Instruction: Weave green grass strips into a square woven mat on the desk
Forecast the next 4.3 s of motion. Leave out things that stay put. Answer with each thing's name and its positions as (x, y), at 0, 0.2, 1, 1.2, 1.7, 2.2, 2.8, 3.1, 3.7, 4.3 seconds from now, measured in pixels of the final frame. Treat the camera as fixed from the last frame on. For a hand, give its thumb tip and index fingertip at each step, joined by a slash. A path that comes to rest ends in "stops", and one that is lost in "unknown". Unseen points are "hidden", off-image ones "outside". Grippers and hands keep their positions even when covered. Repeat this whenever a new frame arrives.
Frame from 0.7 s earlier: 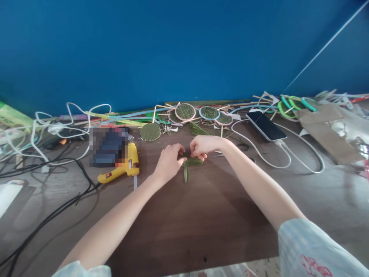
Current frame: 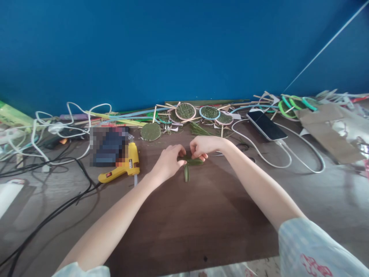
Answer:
right hand: (195, 159)/(196, 157) (194, 159)/(196, 156) (186, 151)/(185, 146) (189, 149)/(186, 146) (197, 152)/(190, 151) (196, 152)/(190, 151) (193, 153)/(190, 152) (192, 155)/(192, 153) (194, 155)/(194, 153) (192, 160)/(193, 158)

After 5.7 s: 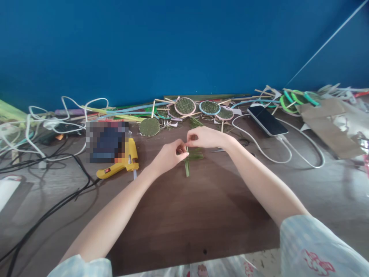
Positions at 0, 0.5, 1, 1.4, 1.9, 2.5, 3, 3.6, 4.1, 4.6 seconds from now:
left hand: (187, 154)/(185, 154) (188, 153)/(188, 153) (183, 151)/(185, 157) (181, 152)/(185, 158) (183, 151)/(186, 154) (182, 156)/(187, 156) (183, 155)/(186, 149) (182, 155)/(185, 137) (180, 152)/(183, 152) (181, 153)/(183, 152)
right hand: (189, 146)/(191, 146) (186, 148)/(184, 145) (192, 143)/(188, 143) (193, 152)/(193, 149) (192, 156)/(191, 154) (189, 151)/(190, 152) (192, 147)/(190, 148) (190, 149)/(189, 146) (192, 153)/(194, 150) (191, 154)/(195, 152)

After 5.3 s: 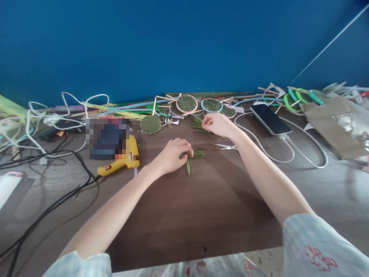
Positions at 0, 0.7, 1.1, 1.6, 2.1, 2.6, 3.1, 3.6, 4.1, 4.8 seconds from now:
woven green grass mat: (189, 156) (190, 161) (189, 162) (184, 164) stops
thin green grass strip: hidden hidden (205, 125) (204, 123) (183, 144) (187, 140) (187, 144) (186, 154) (189, 160) (188, 161)
left hand: (184, 155)/(190, 158) (187, 164)/(189, 163) (189, 168)/(191, 166) (177, 149)/(179, 150) (180, 143)/(180, 145) (175, 151)/(171, 143) (181, 162)/(174, 151) (181, 163)/(175, 150) (182, 160)/(177, 148) (181, 159)/(180, 161)
right hand: (204, 128)/(203, 128) (204, 127)/(205, 123) (206, 125)/(204, 119) (208, 120)/(206, 123) (186, 145)/(187, 148) (195, 139)/(196, 141) (195, 142)/(197, 145) (189, 155)/(192, 156) (193, 160)/(196, 160) (195, 161)/(201, 161)

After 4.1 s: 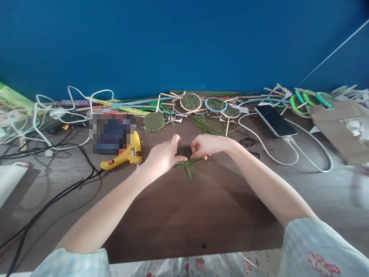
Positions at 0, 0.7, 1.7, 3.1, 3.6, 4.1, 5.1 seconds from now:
left hand: (184, 157)/(180, 145) (183, 157)/(182, 159) (183, 160)/(179, 164) (180, 160)/(180, 163) (179, 159)/(181, 162) (183, 164)/(181, 165) (185, 168)/(185, 151)
right hand: (195, 158)/(198, 158) (197, 159)/(203, 159) (191, 150)/(186, 148) (190, 152)/(186, 151) (191, 163)/(189, 164) (188, 162)/(189, 162) (191, 148)/(191, 145)

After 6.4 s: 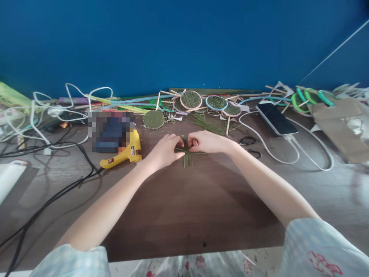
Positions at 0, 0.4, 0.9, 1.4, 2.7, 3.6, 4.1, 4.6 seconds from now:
left hand: (183, 153)/(182, 149) (183, 153)/(185, 150) (187, 153)/(187, 151) (186, 147)/(187, 152) (185, 146)/(187, 151) (186, 152)/(187, 153) (187, 152)/(189, 151) (187, 152)/(188, 143)
right hand: (193, 151)/(191, 147) (198, 150)/(202, 147) (196, 147)/(198, 147) (190, 137)/(190, 140) (192, 140)/(194, 137) (193, 149)/(193, 148) (192, 139)/(193, 138) (192, 138)/(192, 134)

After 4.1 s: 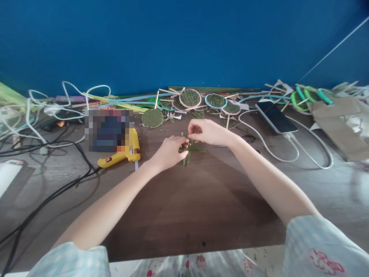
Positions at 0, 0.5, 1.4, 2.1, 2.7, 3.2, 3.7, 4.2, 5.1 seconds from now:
left hand: (186, 151)/(188, 150) (186, 151)/(187, 142) (184, 147)/(179, 139) (186, 148)/(180, 142) (186, 148)/(181, 143) (186, 148)/(181, 144) (186, 148)/(182, 144) (177, 143)/(182, 143) (183, 147)/(182, 143)
right hand: (191, 138)/(192, 136) (192, 136)/(191, 132) (193, 142)/(191, 142) stops

